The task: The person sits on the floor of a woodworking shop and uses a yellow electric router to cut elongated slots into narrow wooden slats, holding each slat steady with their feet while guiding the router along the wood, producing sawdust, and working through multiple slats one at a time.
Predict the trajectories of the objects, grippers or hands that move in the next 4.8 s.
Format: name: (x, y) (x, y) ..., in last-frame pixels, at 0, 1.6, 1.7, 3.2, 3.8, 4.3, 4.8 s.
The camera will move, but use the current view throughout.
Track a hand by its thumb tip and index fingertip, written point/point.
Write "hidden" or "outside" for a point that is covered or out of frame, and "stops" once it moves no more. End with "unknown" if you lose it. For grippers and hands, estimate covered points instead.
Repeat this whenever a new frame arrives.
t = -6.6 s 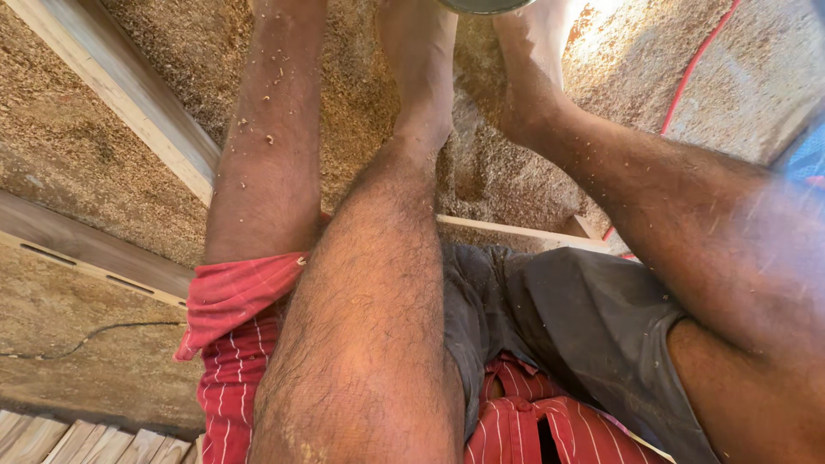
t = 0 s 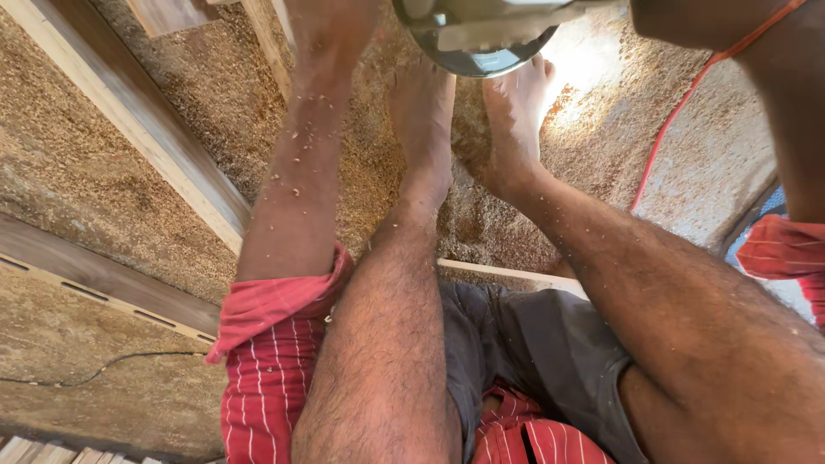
yellow electric router: (496, 26) (496, 9) (500, 9) (548, 0) (484, 4) (539, 17) (484, 0)
left hand: (435, 14)/(425, 26) (395, 26)/(412, 2) (388, 16)/outside outside (443, 67)/(430, 58) (445, 59)/(437, 51) (442, 71)/(437, 58)
right hand: (469, 80)/(493, 54) (454, 124)/(472, 44) (453, 121)/(470, 45) (480, 78)/(492, 54) (468, 95)/(466, 48) (442, 114)/(472, 39) (451, 119)/(477, 40)

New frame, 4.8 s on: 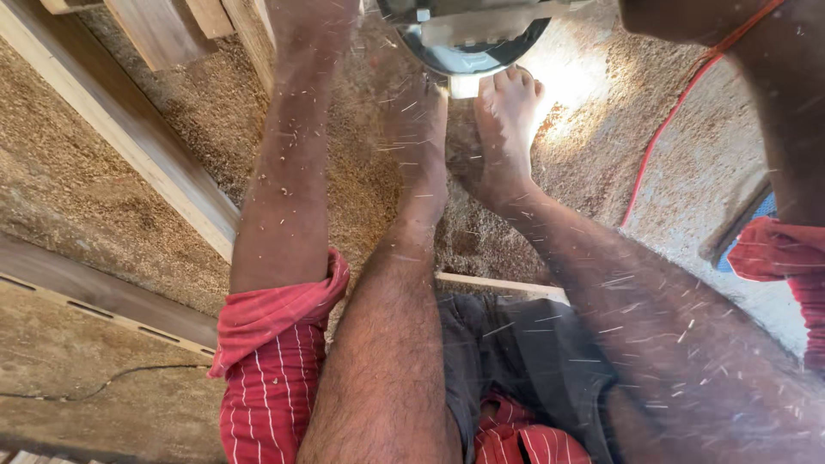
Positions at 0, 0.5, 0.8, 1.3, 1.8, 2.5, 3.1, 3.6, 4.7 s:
yellow electric router: (474, 28) (525, 39) (515, 17) (474, 16) (530, 19) (469, 13) (503, 6) (472, 10) (473, 4)
right hand: (446, 141)/(469, 68) (452, 115)/(479, 62) (445, 139)/(464, 68) (454, 148)/(473, 61) (454, 131)/(471, 62) (464, 130)/(479, 48) (462, 113)/(471, 55) (460, 138)/(482, 48) (449, 143)/(482, 43)

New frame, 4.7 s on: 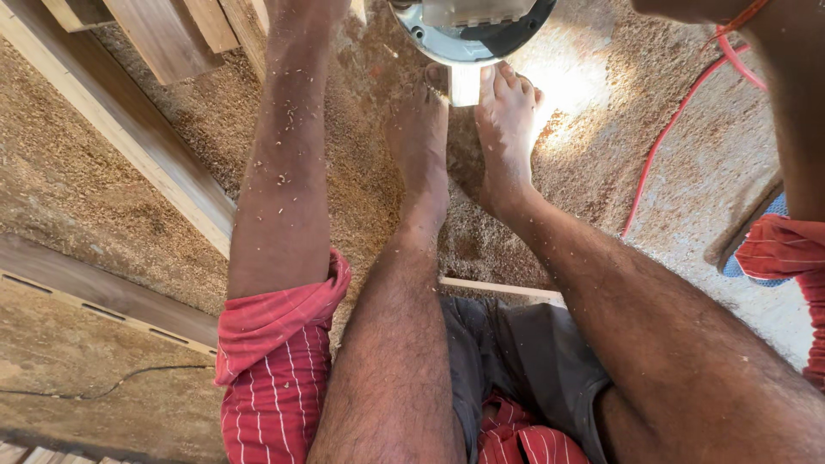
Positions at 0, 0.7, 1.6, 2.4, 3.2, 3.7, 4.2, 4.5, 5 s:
yellow electric router: (474, 23) (518, 31) (502, 68) (493, 21) (487, 54) outside outside outside outside
narrow wooden slat with a slot: (464, 85) (464, 85) (464, 85) (464, 85) (464, 85) (464, 85) (464, 85) outside outside
left hand: (430, 101)/(430, 95) (442, 102)/(440, 97) (363, 31)/(357, 30) outside (360, 43)/(351, 33) outside unknown
right hand: (451, 156)/(483, 62) (465, 134)/(483, 64) (464, 113)/(452, 100) (455, 154)/(489, 56) (471, 125)/(459, 124) (459, 153)/(469, 100) (447, 151)/(466, 65) (447, 169)/(468, 71) (441, 136)/(442, 90)

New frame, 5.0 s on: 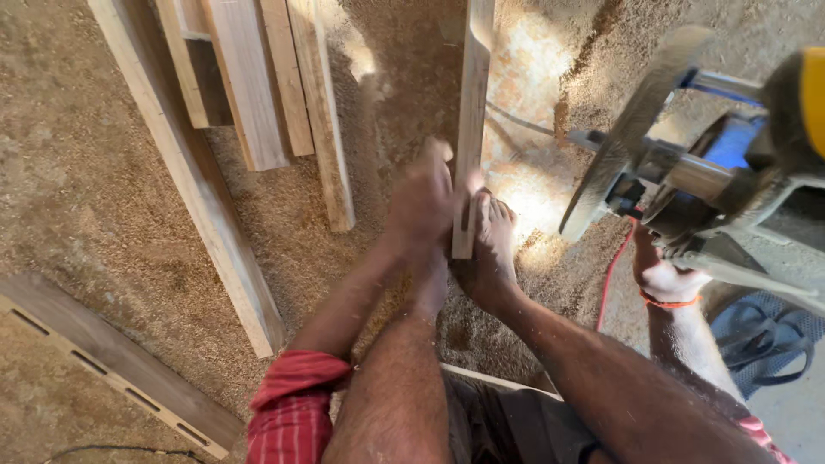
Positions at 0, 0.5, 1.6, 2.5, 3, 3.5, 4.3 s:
yellow electric router: (715, 161) (677, 201) (532, 120) (510, 136) (512, 141) (498, 155) (484, 173)
narrow wooden slat with a slot: (473, 122) (459, 233) stops
left hand: (475, 171)/(441, 142) (753, 86)/outside (422, 78)/(407, 80) (399, 103)/(391, 100) (405, 99)/(391, 98) (419, 111)/(421, 130) (444, 212)/(440, 218)
right hand: (451, 236)/(457, 203) (481, 229)/(465, 221) (468, 215)/(464, 211) (442, 246)/(449, 210) (447, 238)/(453, 200) (443, 245)/(453, 201) (445, 256)/(454, 212)

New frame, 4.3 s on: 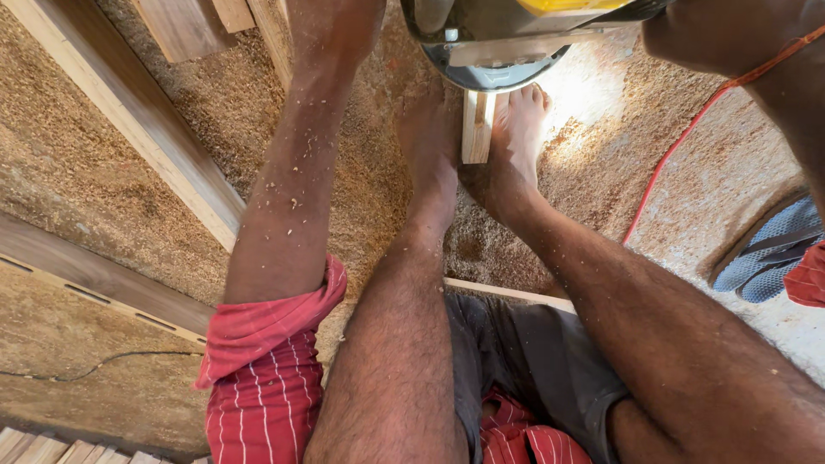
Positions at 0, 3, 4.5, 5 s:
yellow electric router: (513, 31) (565, 52) (582, 68) (497, 50)
right hand: (458, 157)/(469, 95) (486, 127)/(461, 142) (481, 136)/(474, 124) (479, 125)/(477, 117)

